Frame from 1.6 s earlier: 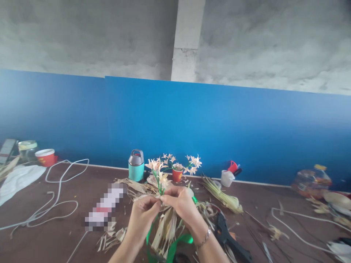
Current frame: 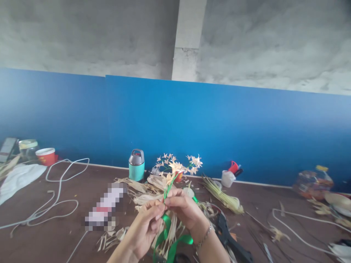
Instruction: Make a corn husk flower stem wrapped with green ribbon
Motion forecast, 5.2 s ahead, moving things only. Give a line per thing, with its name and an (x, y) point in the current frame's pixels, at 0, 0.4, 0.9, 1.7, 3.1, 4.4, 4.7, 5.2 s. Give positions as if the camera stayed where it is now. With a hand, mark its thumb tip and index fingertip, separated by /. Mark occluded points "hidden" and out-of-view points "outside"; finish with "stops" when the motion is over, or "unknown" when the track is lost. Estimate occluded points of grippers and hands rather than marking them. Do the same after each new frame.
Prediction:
green satin ribbon: (165, 232) (163, 235) (178, 243) (168, 239) (170, 258) (163, 240) (162, 240) (165, 250)
left hand: (165, 205)/(156, 217) (165, 211)/(159, 217) (170, 204)/(165, 218) (166, 207)/(169, 214) (165, 216)/(162, 213) (167, 202)/(158, 210) (171, 204)/(163, 211) (169, 207)/(166, 214)
right hand: (164, 202)/(166, 203) (166, 207)/(171, 208) (169, 210)/(170, 210) (166, 197)/(171, 204) (166, 205)/(171, 204) (161, 197)/(165, 201) (164, 198)/(166, 206) (168, 204)/(169, 206)

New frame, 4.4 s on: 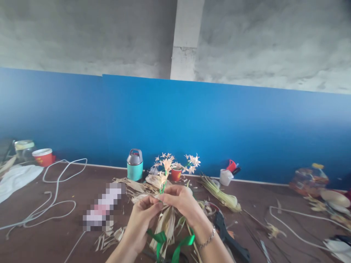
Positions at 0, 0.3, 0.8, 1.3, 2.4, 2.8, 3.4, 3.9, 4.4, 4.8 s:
corn husk flower stem: (164, 180) (167, 181) (170, 185) (168, 191) (166, 188) (164, 186) (164, 184) (162, 184) (167, 187) (165, 182)
green satin ribbon: (161, 239) (160, 239) (162, 249) (164, 258) (164, 252) (160, 250) (158, 249) (159, 253) (163, 258) (160, 241)
left hand: (165, 201)/(156, 209) (168, 203)/(161, 210) (167, 206)/(163, 213) (168, 218)/(163, 217) (167, 212)/(160, 215) (166, 208)/(159, 216) (163, 209)/(161, 214) (164, 206)/(159, 212) (165, 210)/(160, 216) (164, 207)/(162, 214)
right hand: (159, 196)/(162, 200) (162, 198)/(164, 205) (166, 203)/(167, 206) (167, 212)/(167, 214) (162, 207)/(164, 209) (158, 204)/(163, 210) (162, 203)/(164, 207) (162, 203)/(164, 203) (166, 206)/(164, 208) (161, 200)/(162, 208)

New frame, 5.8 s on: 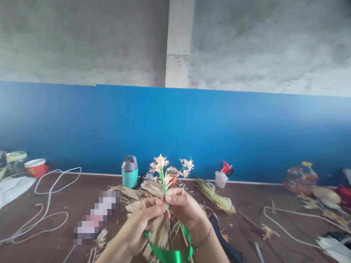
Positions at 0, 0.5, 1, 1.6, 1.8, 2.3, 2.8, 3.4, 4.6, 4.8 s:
corn husk flower stem: (163, 179) (168, 178) (166, 184) (169, 181) (168, 183) (171, 184) (168, 177) (171, 174) (177, 178) (178, 180)
green satin ribbon: (171, 256) (174, 241) (174, 242) (176, 240) (176, 246) (174, 246) (175, 242) (168, 243) (170, 233) (170, 234)
left hand: (167, 206)/(163, 215) (172, 202)/(167, 207) (173, 211)/(169, 209) (172, 206)/(169, 207) (169, 210)/(169, 209) (171, 213)/(169, 209) (175, 198)/(167, 203) (172, 197)/(163, 201) (172, 207)/(164, 205) (169, 208)/(163, 206)
right hand: (166, 198)/(166, 205) (166, 197)/(173, 202) (168, 206)/(175, 206) (169, 198)/(177, 204) (171, 204)/(177, 205) (174, 205)/(177, 205) (171, 194)/(176, 205) (169, 192)/(175, 198) (173, 198)/(172, 198) (174, 201)/(173, 202)

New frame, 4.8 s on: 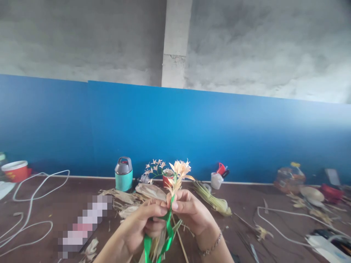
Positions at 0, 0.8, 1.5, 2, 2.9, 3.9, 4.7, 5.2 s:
corn husk flower stem: (175, 183) (171, 181) (164, 181) (174, 184) (167, 176) (166, 177) (168, 176) (172, 177)
green satin ribbon: (167, 243) (163, 249) (155, 259) (173, 244) (165, 222) (167, 243) (164, 256) (170, 247)
left hand: (166, 214)/(159, 212) (166, 204)/(164, 211) (165, 207)/(155, 215) (168, 216)/(161, 217) (165, 204)/(166, 207) (165, 205)/(162, 213) (168, 206)/(159, 215) (166, 214)/(159, 215)
right hand: (171, 206)/(170, 208) (165, 197)/(168, 202) (170, 197)/(170, 210) (171, 206)/(169, 210) (163, 192)/(163, 199) (162, 197)/(172, 206) (169, 195)/(167, 204) (172, 193)/(170, 204)

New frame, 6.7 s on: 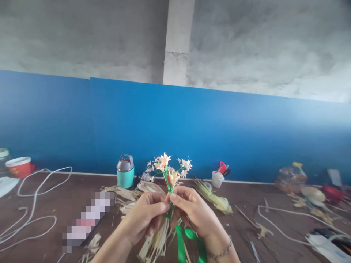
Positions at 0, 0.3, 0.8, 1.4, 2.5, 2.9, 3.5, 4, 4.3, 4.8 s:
corn husk flower stem: (168, 176) (168, 176) (169, 177) (166, 177) (106, 153) (129, 159) (168, 178) stops
green satin ribbon: (180, 241) (179, 241) (183, 245) (176, 239) (149, 257) (153, 256) (165, 234) (166, 234) (163, 229) (166, 230)
left hand: (172, 203)/(167, 213) (173, 202)/(166, 209) (172, 204)/(164, 211) (168, 202)/(168, 210) (129, 171)/(127, 175) (138, 176)/(132, 183) (171, 208)/(164, 212) (170, 211)/(165, 214) (169, 204)/(167, 211) (168, 205)/(166, 212)
right hand: (168, 192)/(167, 202) (169, 192)/(165, 202) (172, 196)/(166, 203) (168, 194)/(170, 204) (172, 225)/(178, 238) (178, 191)/(178, 200) (171, 199)/(165, 205) (171, 203)/(169, 208) (167, 196)/(168, 203) (163, 198)/(171, 206)

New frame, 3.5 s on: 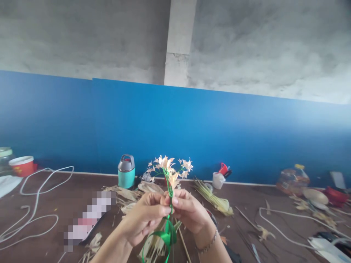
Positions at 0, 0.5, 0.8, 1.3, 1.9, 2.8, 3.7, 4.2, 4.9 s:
corn husk flower stem: (169, 178) (174, 180) (174, 179) (172, 180) (175, 177) (173, 176) (170, 176) (174, 173) (178, 175)
green satin ribbon: (167, 234) (168, 234) (164, 230) (168, 230) (166, 232) (169, 232) (166, 226) (167, 226) (172, 231)
left hand: (173, 208)/(166, 212) (172, 211)/(167, 215) (170, 205)/(168, 211) (170, 205)/(168, 212) (167, 206)/(163, 209) (163, 204)/(165, 207) (168, 207)/(162, 212) (169, 198)/(161, 207) (169, 205)/(163, 207)
right hand: (173, 199)/(167, 205) (173, 203)/(171, 209) (169, 197)/(169, 204) (165, 198)/(172, 207) (170, 196)/(172, 204) (164, 197)/(169, 201) (167, 199)/(171, 205) (169, 190)/(175, 201) (175, 199)/(173, 203)

